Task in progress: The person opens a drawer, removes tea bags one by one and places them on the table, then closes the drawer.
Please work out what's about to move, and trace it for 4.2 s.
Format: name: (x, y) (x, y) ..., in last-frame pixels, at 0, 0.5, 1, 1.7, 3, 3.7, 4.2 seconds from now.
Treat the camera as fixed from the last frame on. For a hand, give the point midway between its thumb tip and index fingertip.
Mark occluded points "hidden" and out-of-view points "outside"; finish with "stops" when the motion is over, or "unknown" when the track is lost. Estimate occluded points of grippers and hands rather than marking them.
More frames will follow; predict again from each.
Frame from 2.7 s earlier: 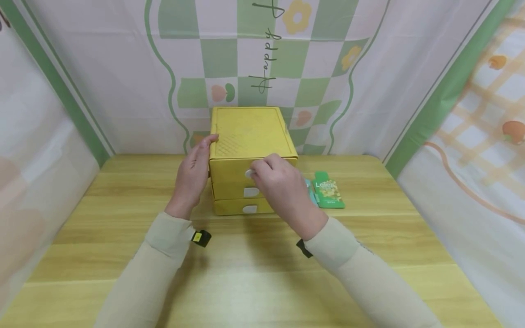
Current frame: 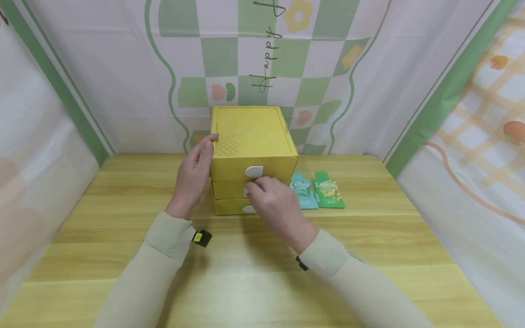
yellow middle drawer with white tab: (244, 190) (244, 190) (244, 193) (249, 196) (252, 202) (254, 206) (254, 208)
right hand: (260, 188) (260, 188) (261, 190) (262, 203) (263, 213) (264, 221) (265, 224)

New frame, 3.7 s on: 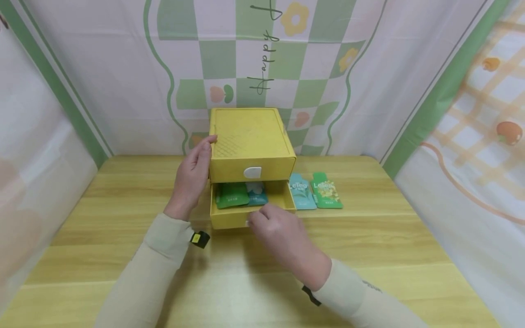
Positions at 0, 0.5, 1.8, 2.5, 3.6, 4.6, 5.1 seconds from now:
yellow middle drawer with white tab: (252, 206) (253, 209) (253, 215) (254, 218) (253, 221) (254, 225) (254, 226)
right hand: (262, 221) (263, 225) (264, 239) (265, 243) (265, 251) (267, 260) (267, 263)

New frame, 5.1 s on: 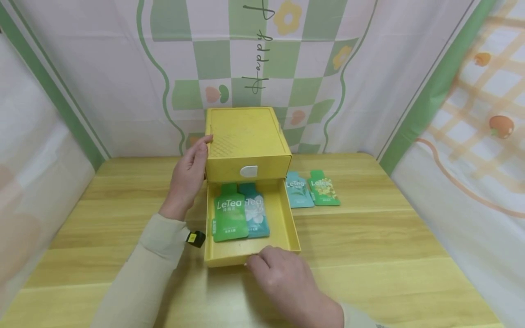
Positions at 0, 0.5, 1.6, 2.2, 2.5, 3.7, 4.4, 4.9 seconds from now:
plain green LeTea tea bag: (231, 215) (231, 215) (231, 215) (231, 215) (231, 215) (224, 213) (221, 212) (220, 212)
right hand: (264, 261) (264, 263) (264, 215) (257, 206) (257, 209) (251, 209) (246, 210) (244, 218)

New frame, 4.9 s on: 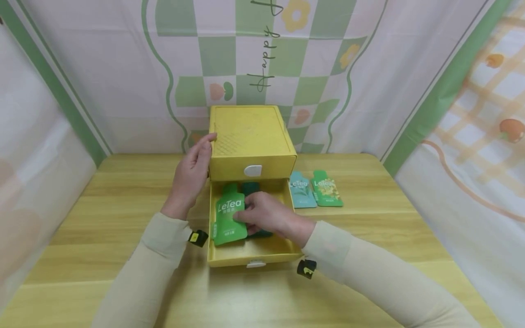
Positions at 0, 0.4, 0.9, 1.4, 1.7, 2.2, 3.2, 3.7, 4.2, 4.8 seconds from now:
plain green LeTea tea bag: (230, 217) (231, 216) (234, 217) (239, 218) (240, 220) (248, 214) (281, 202) (308, 201) (322, 207) (318, 228)
right hand: (247, 218) (248, 219) (253, 221) (260, 220) (263, 221) (269, 217) (302, 208) (327, 208) (339, 213) (336, 233)

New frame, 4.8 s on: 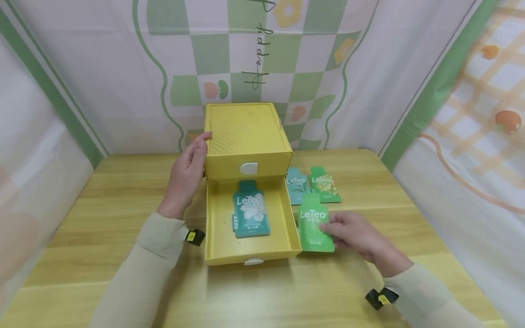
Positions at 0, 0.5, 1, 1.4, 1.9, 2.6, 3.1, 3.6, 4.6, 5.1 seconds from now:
plain green LeTea tea bag: (315, 225) (308, 233) (308, 232) (309, 234) (309, 234) (309, 234) (295, 250) stops
right hand: (333, 230) (324, 234) (325, 232) (328, 231) (329, 230) (330, 230) (330, 209) (315, 192) (267, 207) (262, 210)

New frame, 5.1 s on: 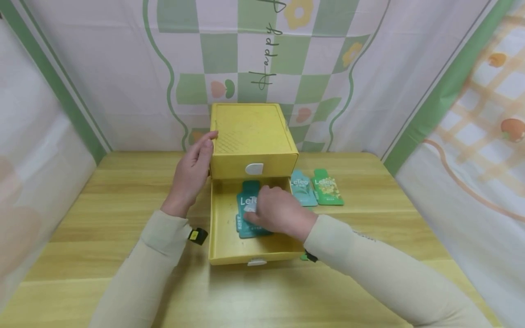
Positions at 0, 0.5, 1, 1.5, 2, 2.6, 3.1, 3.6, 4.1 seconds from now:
teal LeTea tea bag with white flower: (253, 211) (251, 212) (250, 213) (252, 214) (265, 206) (306, 194) (345, 206) (348, 224) (348, 229)
right hand: (266, 210) (267, 209) (266, 209) (273, 217) (288, 211) (326, 201) (358, 208) (361, 224) (359, 232)

